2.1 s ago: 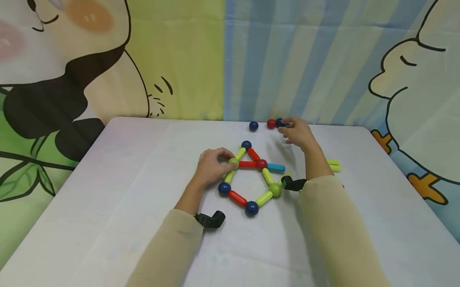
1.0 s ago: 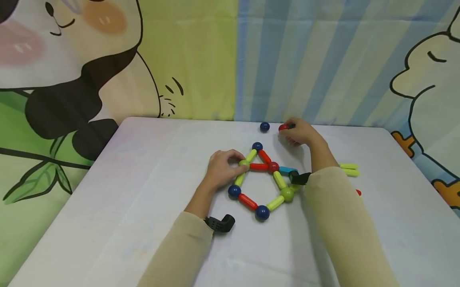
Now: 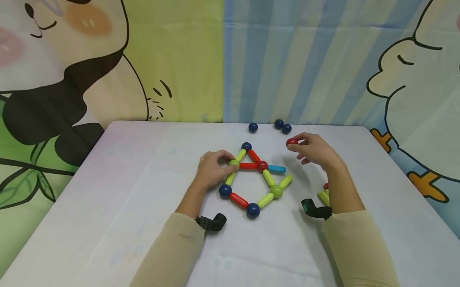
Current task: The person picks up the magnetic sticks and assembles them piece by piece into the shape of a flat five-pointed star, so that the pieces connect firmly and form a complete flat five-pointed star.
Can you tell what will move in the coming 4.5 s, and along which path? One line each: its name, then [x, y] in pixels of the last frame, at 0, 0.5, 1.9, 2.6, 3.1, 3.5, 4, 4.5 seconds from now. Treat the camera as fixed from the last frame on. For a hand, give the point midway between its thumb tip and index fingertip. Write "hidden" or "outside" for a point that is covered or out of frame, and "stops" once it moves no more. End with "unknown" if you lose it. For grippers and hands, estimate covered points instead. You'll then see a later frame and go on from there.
magnetic stick star frame: [250, 183] [250, 183] [250, 184] [256, 184] [260, 186] stops
red magnetic ball: [292, 143] [299, 158] [291, 170] [279, 155] [267, 149] [262, 148] [256, 147] [256, 147]
left hand: [234, 163] [234, 163] [233, 163] [225, 154] [229, 159] [234, 164] stops
right hand: [287, 145] [295, 158] [289, 169] [278, 164] [277, 167] [274, 166] [277, 171] [281, 177]

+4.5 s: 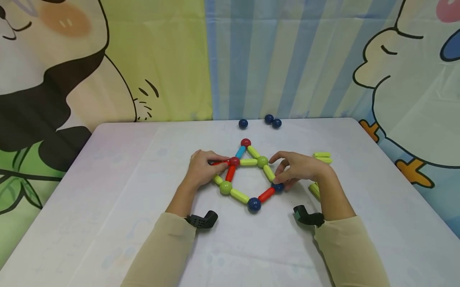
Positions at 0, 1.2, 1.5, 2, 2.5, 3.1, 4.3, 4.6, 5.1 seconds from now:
red magnetic stick: hidden [318, 164] [303, 156] [280, 162] stops
red magnetic stick: [336, 197] [336, 197] [336, 197] [336, 197] [336, 197] [336, 197] [335, 196] [336, 191] [319, 177]
right hand: [271, 172] [315, 168] [300, 159] [277, 165] [277, 163] [301, 158] [332, 196] [333, 191] [317, 177]

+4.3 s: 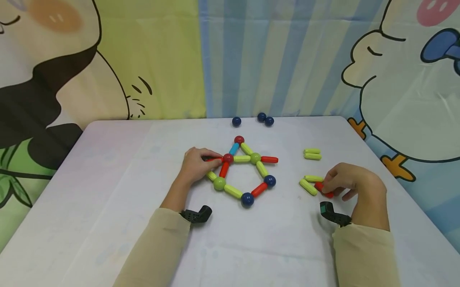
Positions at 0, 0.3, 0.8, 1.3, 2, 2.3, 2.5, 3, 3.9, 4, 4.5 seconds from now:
red magnetic stick: [324, 190] [326, 185] [310, 172] [285, 170] [278, 169] stops
dark blue magnetic ball: [236, 121] [236, 121] [236, 121] [236, 121] [236, 121] [236, 121] [236, 121] [236, 121] [239, 126] [240, 125] [249, 116]
right hand: [322, 190] [323, 186] [308, 173] [284, 170] [281, 166] [281, 162] [278, 147] [247, 127] [236, 127] [237, 125] [246, 113]

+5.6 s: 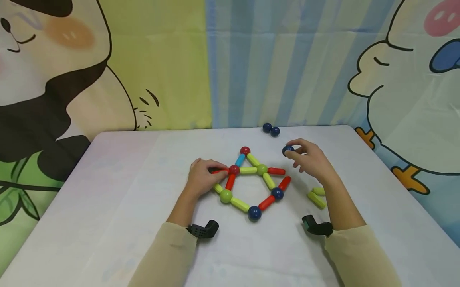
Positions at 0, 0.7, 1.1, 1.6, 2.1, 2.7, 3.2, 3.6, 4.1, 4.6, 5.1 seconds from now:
red magnetic ball: [245, 151] [245, 151] [245, 151] [245, 150] [242, 150] [227, 153] [212, 160] hidden hidden hidden hidden
red magnetic stick: [277, 171] [277, 171] [277, 171] [276, 171] [275, 168] [264, 158] [248, 153] [243, 155] stops
red magnetic stick: [285, 183] [285, 183] [285, 183] [284, 181] [282, 178] [276, 164] [260, 155] [256, 155] stops
dark blue magnetic ball: [288, 151] [293, 173] [291, 173] [290, 172] [288, 168] [275, 154] [255, 145] [248, 146] stops
lime green magnetic stick: [322, 167] [322, 167] [322, 167] [322, 167] [322, 167] [322, 167] [322, 167] [322, 167] [322, 167] [321, 167] [314, 172]
right hand: [284, 149] [289, 172] [288, 171] [287, 170] [286, 164] [277, 172] [270, 167] [267, 168] [279, 160] [324, 159] [311, 174]

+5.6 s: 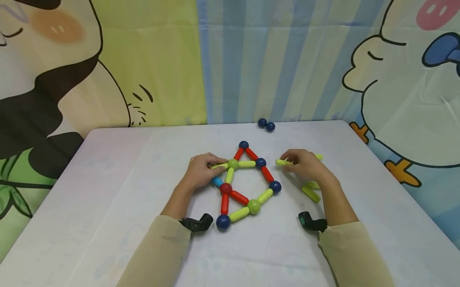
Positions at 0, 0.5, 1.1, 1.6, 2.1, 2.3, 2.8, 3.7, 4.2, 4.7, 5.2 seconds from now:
lime green magnetic stick: [316, 186] [316, 186] [316, 186] [316, 186] [316, 184] [316, 179] [300, 172] [286, 181] stops
right hand: [281, 165] [274, 169] [277, 169] [301, 171] [315, 186] [314, 182] [298, 174] [288, 177] [288, 167] [276, 138] [271, 126]

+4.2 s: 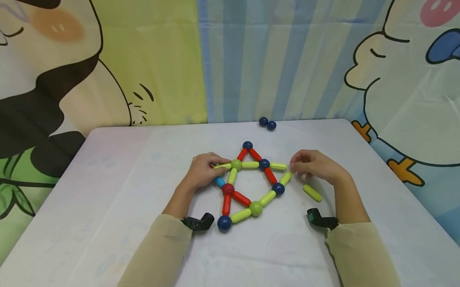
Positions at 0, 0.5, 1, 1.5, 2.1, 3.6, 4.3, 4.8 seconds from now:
dark blue magnetic ball: [271, 125] [271, 125] [271, 125] [274, 128] [277, 127] [296, 164] [292, 168] [292, 168]
right hand: [289, 166] [277, 137] [272, 125] [269, 129] [277, 128] [293, 166] [292, 171] [290, 166]

